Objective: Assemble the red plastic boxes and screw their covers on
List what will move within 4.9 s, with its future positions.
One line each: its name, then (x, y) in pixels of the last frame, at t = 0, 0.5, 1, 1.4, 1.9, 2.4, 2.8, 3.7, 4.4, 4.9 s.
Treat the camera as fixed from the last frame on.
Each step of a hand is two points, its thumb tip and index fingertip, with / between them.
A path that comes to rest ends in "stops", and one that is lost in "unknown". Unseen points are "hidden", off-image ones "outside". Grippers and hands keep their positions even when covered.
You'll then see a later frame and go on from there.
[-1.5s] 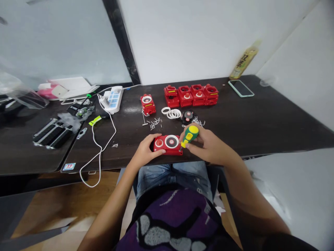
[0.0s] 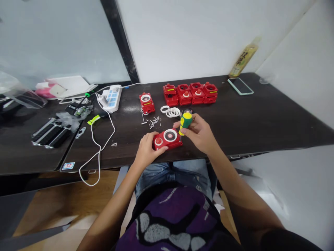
left hand: (166, 147)/(159, 135) (165, 147)/(159, 135) (160, 138)/(161, 129) (164, 134)/(167, 130) (165, 143)/(164, 134) (169, 148)/(164, 134) stops
right hand: (178, 130)/(183, 123) (180, 132)/(185, 124) (181, 129)/(187, 122) (182, 128)/(183, 123) (183, 131)/(181, 123) (179, 136)/(180, 122) (181, 131)/(177, 124) (183, 125)/(177, 123) (178, 131)/(185, 124) (178, 131)/(184, 123)

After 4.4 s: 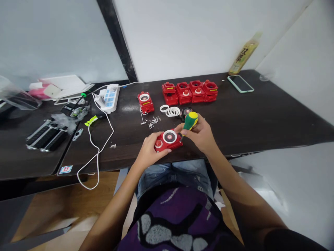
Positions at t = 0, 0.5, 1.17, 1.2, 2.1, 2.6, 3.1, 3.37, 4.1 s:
green and yellow screwdriver: (189, 123) (188, 122) (183, 122) (182, 122) (188, 120) (190, 120) stops
right hand: (179, 132)/(186, 124) (179, 131)/(185, 123) (180, 131)/(179, 124) (180, 132)/(179, 124) (184, 127)/(180, 122) (187, 125)/(184, 117) (186, 127)/(183, 118) (179, 131)/(181, 121) (186, 124)/(183, 116)

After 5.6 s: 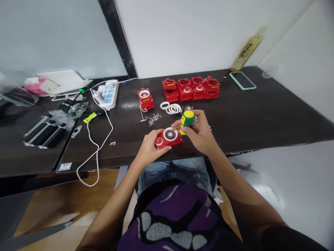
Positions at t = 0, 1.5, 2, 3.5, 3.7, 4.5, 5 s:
green and yellow screwdriver: (187, 121) (187, 120) (191, 118) (194, 119) (195, 118) (200, 118) (195, 125)
left hand: (170, 147)/(164, 132) (171, 147)/(165, 132) (170, 146)/(164, 132) (154, 128)/(155, 129) (153, 117)/(154, 118) (158, 140)/(161, 133) (163, 144)/(162, 134)
right hand: (182, 129)/(184, 117) (178, 134)/(182, 123) (183, 128)/(184, 121) (185, 122)/(187, 118) (190, 118)/(191, 119) (206, 111)/(196, 117) (194, 124)/(186, 125)

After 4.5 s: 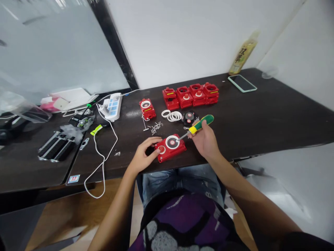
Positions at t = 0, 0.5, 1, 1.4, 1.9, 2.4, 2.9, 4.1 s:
green and yellow screwdriver: (199, 125) (194, 134) (191, 137) (187, 141) (189, 140) (188, 133) (186, 136) (173, 133)
red plastic box with white rings: (170, 147) (170, 145) (172, 142) (171, 139) stops
left hand: (160, 149)/(162, 142) (165, 153)/(164, 143) (172, 157)/(164, 141) (174, 154)/(163, 142) (169, 152)/(163, 144) stops
right hand: (204, 119)/(195, 124) (192, 133)/(185, 134) (185, 139)/(182, 139) (179, 146)/(179, 145) (181, 145)/(180, 142) (182, 136)/(180, 137) (179, 138)/(180, 138) (171, 144)/(173, 134)

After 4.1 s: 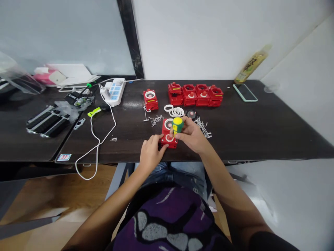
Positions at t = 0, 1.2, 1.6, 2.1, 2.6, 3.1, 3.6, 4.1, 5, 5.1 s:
green and yellow screwdriver: (177, 126) (193, 123) (192, 123) (195, 120) (192, 124) (188, 121) (188, 122) (186, 121) (189, 122) (190, 123)
right hand: (174, 136)/(176, 127) (184, 125)/(182, 125) (188, 125)/(187, 123) (190, 120)/(191, 116) (179, 125)/(183, 121) (177, 129)/(189, 109) (176, 130)/(181, 123) (181, 129)/(181, 118) (184, 127)/(184, 119) (184, 128)/(185, 116)

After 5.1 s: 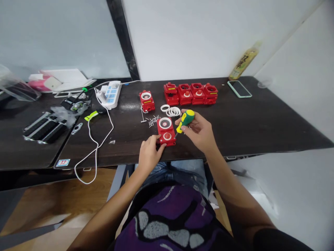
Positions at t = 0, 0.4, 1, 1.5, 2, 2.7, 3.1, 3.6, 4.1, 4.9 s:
green and yellow screwdriver: (185, 121) (185, 123) (184, 121) (184, 121) (186, 119) (186, 120) (186, 120) (193, 119) (176, 138) (175, 136)
right hand: (180, 127)/(180, 115) (174, 132)/(179, 120) (177, 128)/(181, 117) (175, 129)/(179, 120) (177, 128)/(178, 119) (181, 126)/(181, 115) (177, 129)/(181, 115) (188, 125)/(187, 112) (174, 142)/(175, 140) (176, 139)/(175, 139)

